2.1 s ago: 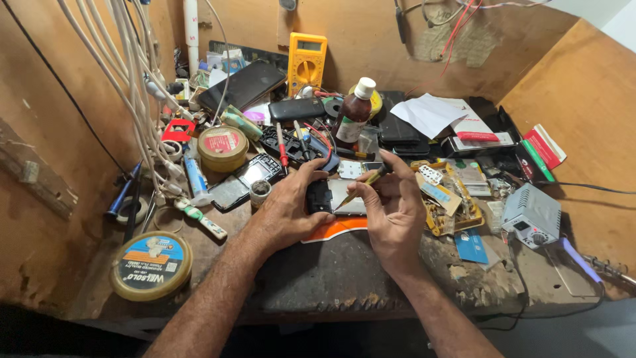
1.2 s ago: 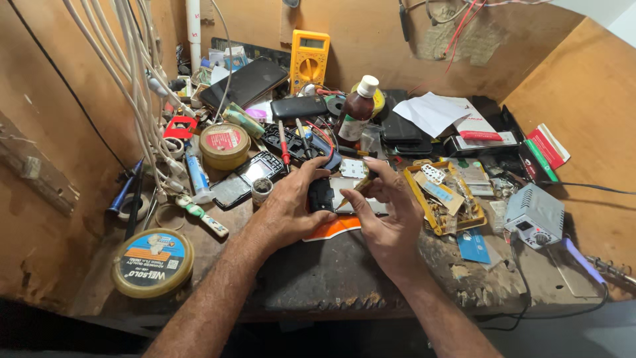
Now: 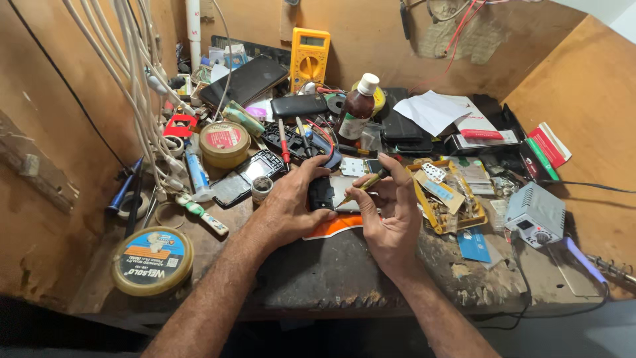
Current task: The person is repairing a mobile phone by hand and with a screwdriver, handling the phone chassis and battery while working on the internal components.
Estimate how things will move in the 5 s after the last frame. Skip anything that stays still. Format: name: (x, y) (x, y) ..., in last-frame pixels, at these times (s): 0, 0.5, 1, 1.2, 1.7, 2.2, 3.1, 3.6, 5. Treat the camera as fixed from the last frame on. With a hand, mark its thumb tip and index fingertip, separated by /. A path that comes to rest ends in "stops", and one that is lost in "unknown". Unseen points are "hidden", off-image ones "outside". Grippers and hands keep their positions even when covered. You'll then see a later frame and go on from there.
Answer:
yellow precision screwdriver: (364, 185) (358, 183) (354, 179) (356, 177) (354, 177) (354, 175) (350, 181) (352, 178) (350, 198)
black phone chassis: (337, 194) (338, 194) (337, 194) (337, 194) (337, 194) (337, 194) (337, 194) (337, 195) (323, 194)
right hand: (354, 193)/(379, 158) (348, 193)/(369, 153) (339, 189)/(358, 149) (342, 189)/(361, 145) (344, 187)/(363, 146) (347, 175)/(358, 140) (343, 180)/(355, 146) (351, 178)/(358, 144) (341, 208)/(349, 207)

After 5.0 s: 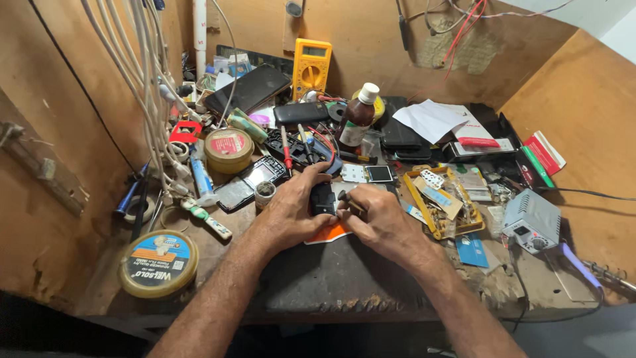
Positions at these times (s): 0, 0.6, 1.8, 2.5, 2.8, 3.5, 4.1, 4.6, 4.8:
yellow precision screwdriver: (353, 204) (345, 206) (419, 197) (426, 204) (423, 204) (423, 203) (429, 219) stops
black phone chassis: (326, 200) (325, 200) (360, 201) stops
silver battery plate with white label: (343, 191) (340, 187) (365, 199) stops
left hand: (331, 222)/(324, 165) (327, 219)/(325, 164) (335, 223)/(328, 163) (337, 224)/(329, 163) (337, 223)/(330, 163) (334, 224)/(330, 164) (334, 223)/(329, 164) (335, 223)/(329, 164) (335, 223)/(336, 175)
right hand: (344, 214)/(351, 213) (339, 212)/(349, 209) (411, 201)/(421, 199) (405, 202)/(409, 215) (402, 205)/(405, 214) (400, 205)/(407, 216) (405, 205)/(403, 210) (406, 205)/(402, 211) (413, 200)/(406, 193)

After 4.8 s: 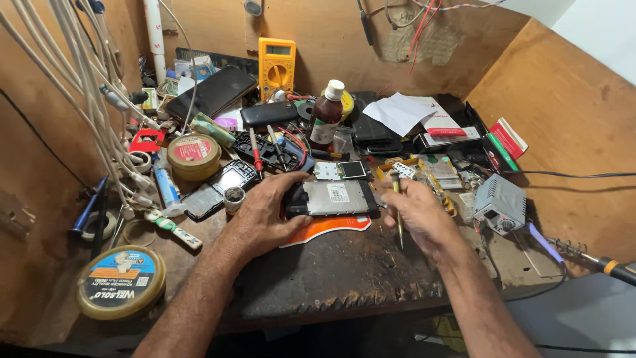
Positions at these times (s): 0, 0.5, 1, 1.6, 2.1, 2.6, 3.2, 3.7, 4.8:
yellow precision screwdriver: (399, 211) (400, 183) (399, 186) (393, 188) (390, 188) (385, 187) (385, 185) (399, 181) (373, 206)
left hand: (308, 224)/(306, 176) (315, 218)/(321, 203) stops
right hand: (384, 195)/(377, 188) (394, 179)/(410, 157) (394, 183)/(422, 156) (389, 187)/(415, 158) (386, 187)/(409, 159) (389, 180)/(401, 151) (384, 179)/(401, 146) (399, 179)/(421, 145) (371, 215)/(375, 207)

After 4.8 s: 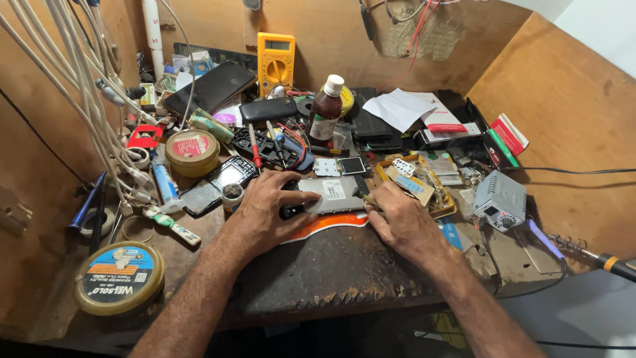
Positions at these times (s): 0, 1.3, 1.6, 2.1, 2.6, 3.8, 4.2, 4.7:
yellow precision screwdriver: (372, 203) (369, 205) (370, 208) (383, 200) (382, 193) (366, 171) stops
left hand: (312, 217)/(316, 199) (309, 219)/(315, 202) (311, 218)/(316, 201) (309, 216)/(314, 202) (311, 217)/(315, 200) (309, 223)/(302, 171) stops
right hand: (370, 212)/(374, 204) (371, 212)/(369, 202) (375, 215)/(369, 204) (381, 207)/(377, 201) (366, 199)/(378, 196) (353, 185)/(353, 179) (351, 195)/(354, 183) (350, 201)/(354, 184)

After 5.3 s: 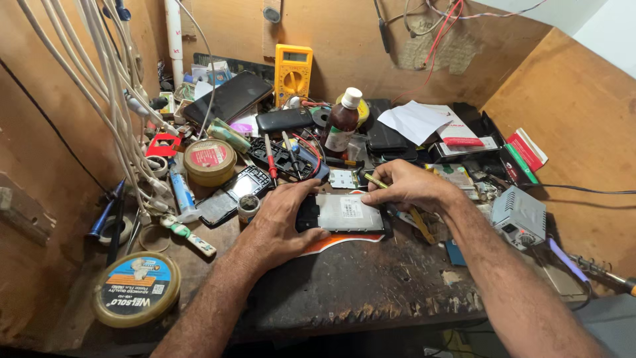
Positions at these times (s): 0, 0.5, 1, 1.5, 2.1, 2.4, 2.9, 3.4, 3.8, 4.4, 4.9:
yellow precision screwdriver: (377, 182) (383, 178) (387, 176) (388, 178) (391, 184) (393, 184) (388, 188) (374, 211) (375, 211) (385, 172) (361, 166)
left hand: (324, 237)/(316, 182) (325, 239)/(306, 170) (323, 244)/(294, 155) (323, 242)/(293, 154) (319, 238)/(296, 156) (327, 240)/(296, 156) (330, 235)/(296, 156) (323, 237)/(297, 157) (322, 237)/(298, 158) (323, 239)/(298, 157) (325, 235)/(303, 161)
right hand: (365, 202)/(372, 196) (369, 199)/(374, 190) (369, 194)/(375, 185) (369, 191)/(376, 190) (367, 201)/(378, 199) (370, 198)/(378, 198) (360, 212)/(375, 191) (356, 235)/(356, 203) (355, 234)/(356, 203) (377, 179)/(370, 173) (352, 168)/(372, 137)

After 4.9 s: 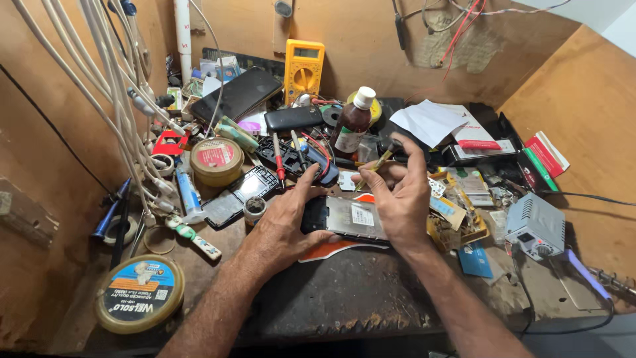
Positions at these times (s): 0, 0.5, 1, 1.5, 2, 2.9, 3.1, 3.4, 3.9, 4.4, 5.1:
yellow precision screwdriver: (374, 169) (364, 172) (356, 175) (357, 171) (357, 173) (375, 168) (396, 164) (431, 173) (448, 193) hidden hidden
black phone chassis: (346, 221) (345, 222) (344, 221) (344, 222) (346, 222) (349, 222) (351, 222) (360, 225) (365, 226) (364, 220) (358, 218)
silver battery plate with white label: (357, 218) (355, 219) (353, 218) (354, 219) (358, 219) (361, 219) (364, 217) (366, 215) (368, 208) (368, 212) (364, 217)
left hand: (334, 241)/(312, 162) (331, 239)/(332, 201) (331, 240)/(334, 207) (330, 239)/(335, 208) (331, 241)/(335, 206) (336, 241)/(337, 205) (337, 237)/(335, 205) (333, 225)/(344, 208) (332, 210)/(344, 199) (338, 222)/(349, 208) (339, 239)/(328, 172)
right hand: (365, 171)/(386, 138) (356, 171)/(379, 136) (349, 173)/(372, 137) (350, 177)/(369, 134) (355, 160)/(367, 127) (377, 162)/(398, 121) (397, 163)/(420, 123) (435, 170)/(462, 133) (452, 194)/(480, 159) (373, 243)/(375, 193) (372, 250)/(369, 188)

